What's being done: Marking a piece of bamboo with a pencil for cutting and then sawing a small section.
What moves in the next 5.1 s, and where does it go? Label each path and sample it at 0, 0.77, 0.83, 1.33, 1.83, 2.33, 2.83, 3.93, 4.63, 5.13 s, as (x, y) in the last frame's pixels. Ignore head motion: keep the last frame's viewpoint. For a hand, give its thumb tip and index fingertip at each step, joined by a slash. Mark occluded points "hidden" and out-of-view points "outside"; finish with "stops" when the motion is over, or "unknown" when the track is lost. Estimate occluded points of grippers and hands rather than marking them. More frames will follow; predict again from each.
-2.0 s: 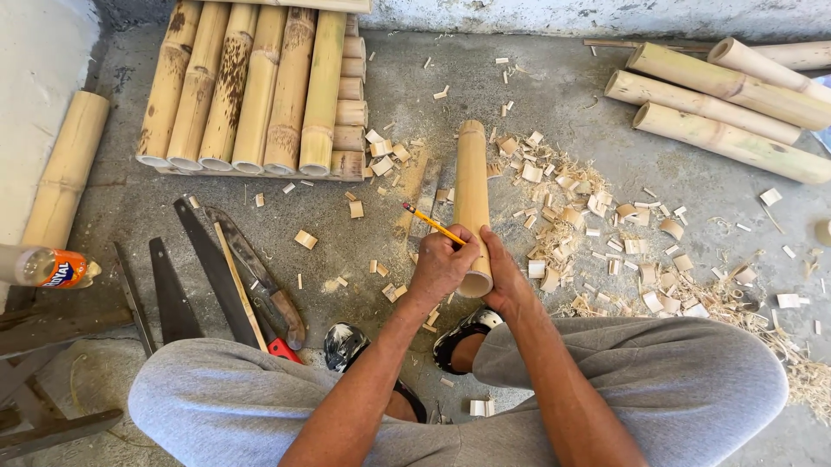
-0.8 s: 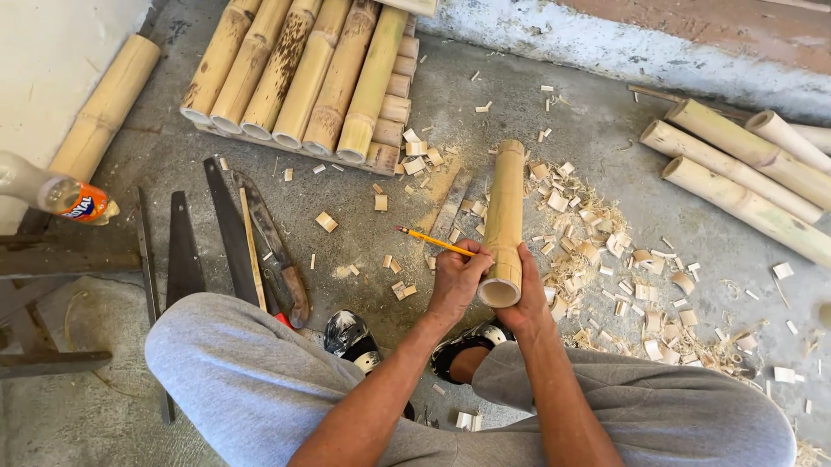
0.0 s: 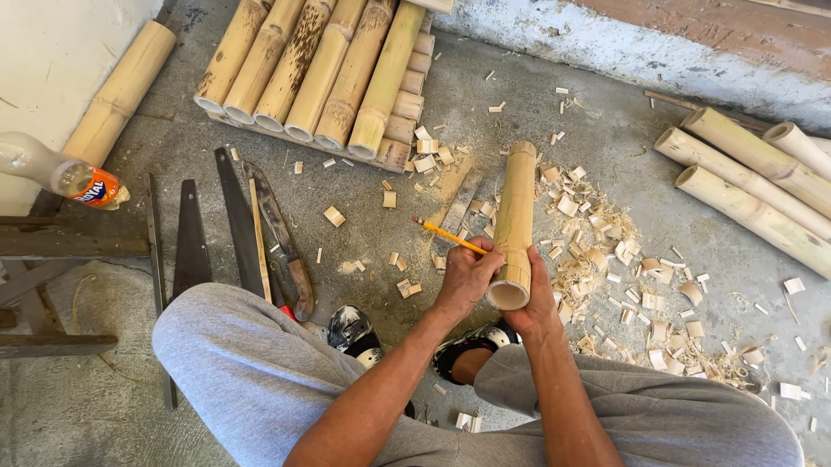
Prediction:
long bamboo tube: (515, 221) (504, 219) (500, 218) (486, 153) (486, 154) (486, 154) (485, 184) (483, 186) (481, 188) (523, 207)
yellow pencil: (452, 237) (422, 268) (416, 268) (339, 273) (371, 254) (347, 237) (333, 221) (334, 240) stops
thin bamboo stick: (261, 241) (261, 241) (261, 241) (261, 241) (261, 241) (261, 241) (261, 241) (273, 232) (205, 229) (229, 235)
left hand: (500, 256)/(501, 261) (432, 304)/(444, 317) (416, 304)/(430, 311) (341, 295)/(350, 304) (362, 280)/(364, 292) (349, 255)/(348, 263) (330, 226)/(331, 235) (281, 288)/(268, 292) (233, 278)/(229, 282) (305, 301)/(283, 300)
right hand: (535, 248)/(506, 247) (506, 192)/(485, 196) (498, 191)/(479, 194) (493, 127)/(474, 122) unknown

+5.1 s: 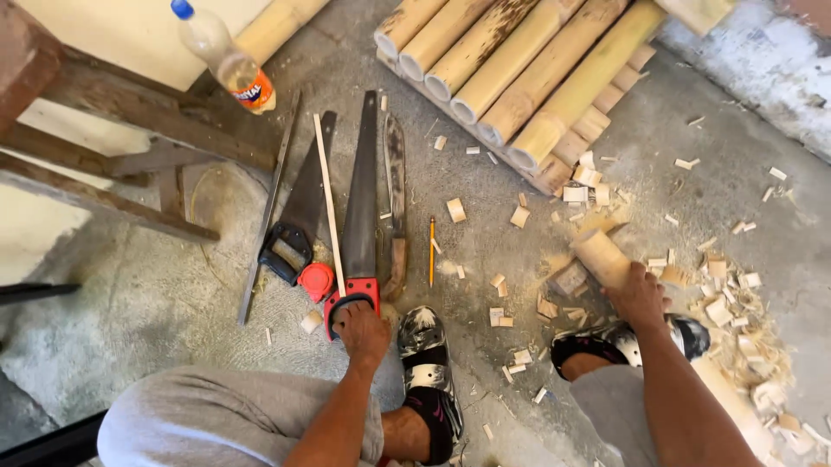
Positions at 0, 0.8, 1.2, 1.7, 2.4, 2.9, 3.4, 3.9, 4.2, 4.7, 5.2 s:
long bamboo tube: (665, 332) (673, 337) (672, 346) (678, 340) (679, 345) (681, 342) stops
red-handled hand saw: (361, 218) (490, 201) (545, 282) (552, 294) (554, 294) (523, 319) (520, 320) (522, 321) (524, 320) (532, 313) (574, 286)
left hand: (385, 318)/(364, 306) (455, 331)/(447, 324) (506, 358)/(506, 317) (513, 362)/(510, 327) (515, 360)/(511, 334) (469, 388)/(469, 358) (465, 390)/(464, 362) (471, 386)/(473, 359) (473, 386)/(474, 361) (477, 378)/(478, 354) (526, 348)/(527, 328)
right hand: (601, 289)/(632, 264) (597, 286)/(624, 259) (602, 294)/(625, 266) (611, 259)/(622, 261) (609, 257)/(620, 264) (612, 255)/(623, 261) stops

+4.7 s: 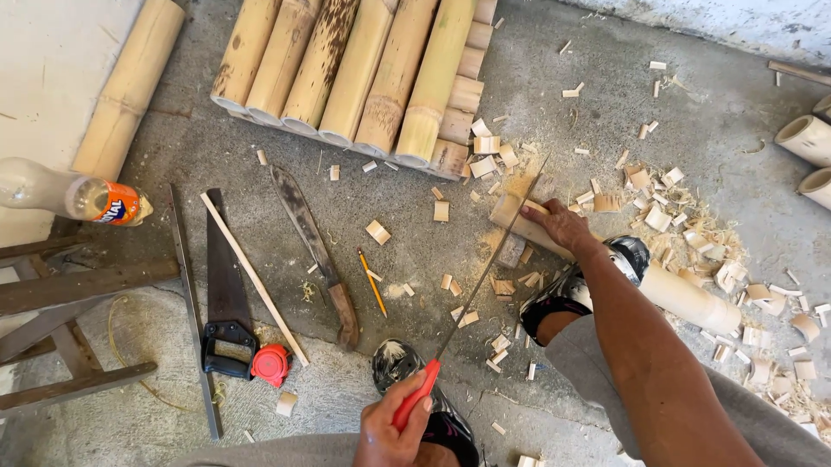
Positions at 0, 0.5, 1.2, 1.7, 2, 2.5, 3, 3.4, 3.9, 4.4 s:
red-handled hand saw: (473, 296) (497, 255) (496, 253) (507, 226) (509, 235) (472, 301) (465, 305) (479, 285) (510, 221) (501, 233)
left hand: (424, 403)/(418, 377) (456, 355)/(452, 333) (453, 360)/(446, 337) (466, 316)/(462, 296) (472, 317)/(467, 298) (423, 406)/(418, 382) (414, 407)/(409, 382) (431, 385)/(428, 361) (477, 320)/(467, 295) (471, 328)/(463, 302)
right hand: (523, 213)/(538, 210) (524, 212)/(540, 211) (524, 213)/(540, 210) (520, 230)/(543, 212) (537, 254)/(557, 221) (536, 251)/(558, 219) (537, 253)/(554, 220) (533, 251)/(555, 218) (533, 238)/(560, 209) (525, 240)/(549, 211)

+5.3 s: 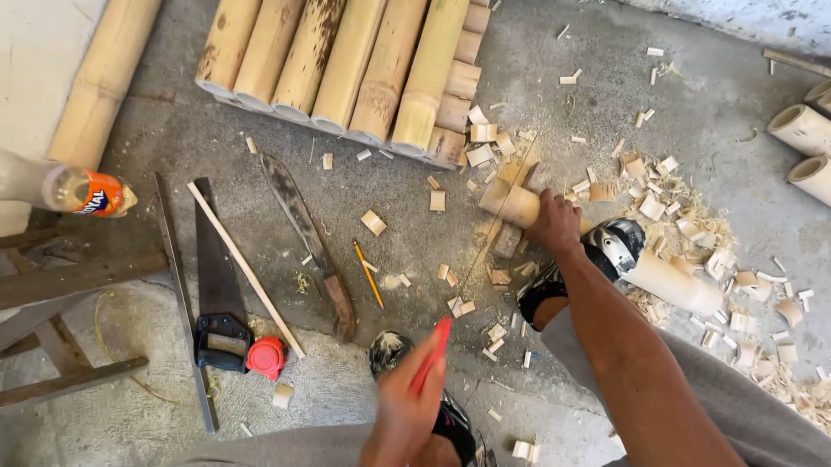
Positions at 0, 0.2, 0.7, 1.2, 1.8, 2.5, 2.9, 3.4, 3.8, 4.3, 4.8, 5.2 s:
long bamboo tube: (601, 249) (603, 245) (607, 241) (606, 243) (602, 255) (602, 252) (599, 253) (598, 248) (602, 245) (602, 258) (602, 261) (600, 267)
red-handled hand saw: (478, 257) (485, 233) (484, 237) (498, 209) (496, 228) (472, 262) (454, 296) (466, 274) (491, 223) (458, 307) (457, 315) (465, 296)
left hand: (436, 368)/(432, 338) (449, 341)/(444, 316) (441, 348)/(437, 322) (460, 302)/(453, 275) (469, 311)/(462, 288) (431, 362)/(425, 334) (417, 396)/(409, 369) (427, 381)/(420, 353) (459, 319)/(453, 294) (419, 410)/(412, 381) (418, 420)/(409, 391) (427, 402)/(420, 374)

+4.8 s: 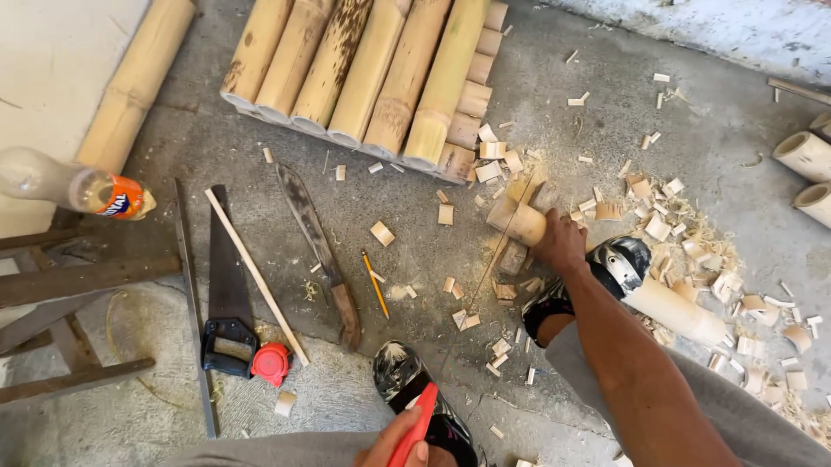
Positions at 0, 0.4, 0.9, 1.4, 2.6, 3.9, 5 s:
red-handled hand saw: (465, 319) (473, 301) (460, 314) (453, 326) (470, 283) (458, 322) (478, 265)
left hand: (424, 421)/(416, 392) (433, 405)/(427, 377) (418, 418)/(414, 390) (421, 410)/(417, 385) (430, 397)/(426, 373) (429, 425)/(425, 396) (442, 378)/(434, 353)

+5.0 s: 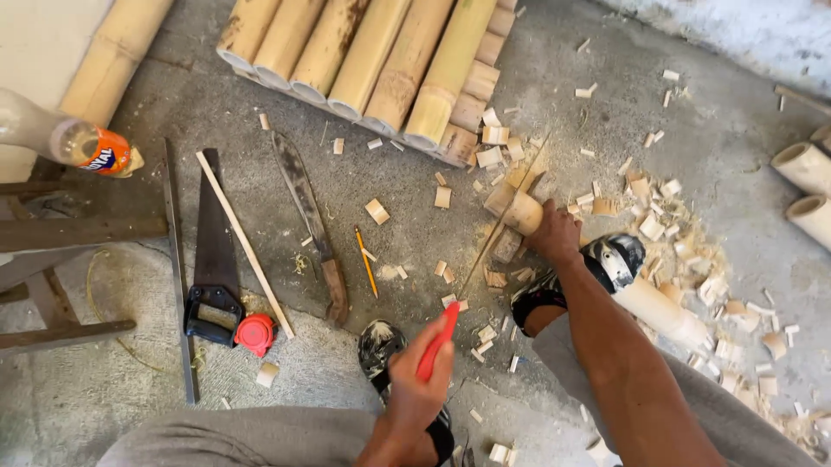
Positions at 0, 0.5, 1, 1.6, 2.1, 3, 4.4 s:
red-handled hand saw: (486, 249) (495, 238) (500, 227) (409, 253) (442, 280) (467, 279) (448, 295)
left hand: (441, 357)/(435, 332) (464, 341)/(460, 317) (462, 321)/(456, 298) (364, 382)/(349, 349) (389, 396)/(379, 365) (412, 391)/(407, 359) (390, 407)/(382, 379)
right hand: (524, 246)/(545, 212) (524, 246)/(543, 214) (523, 249)/(542, 211) (520, 206)/(525, 204) (534, 250)/(544, 217) (528, 246)/(545, 210) (527, 244)/(545, 214)

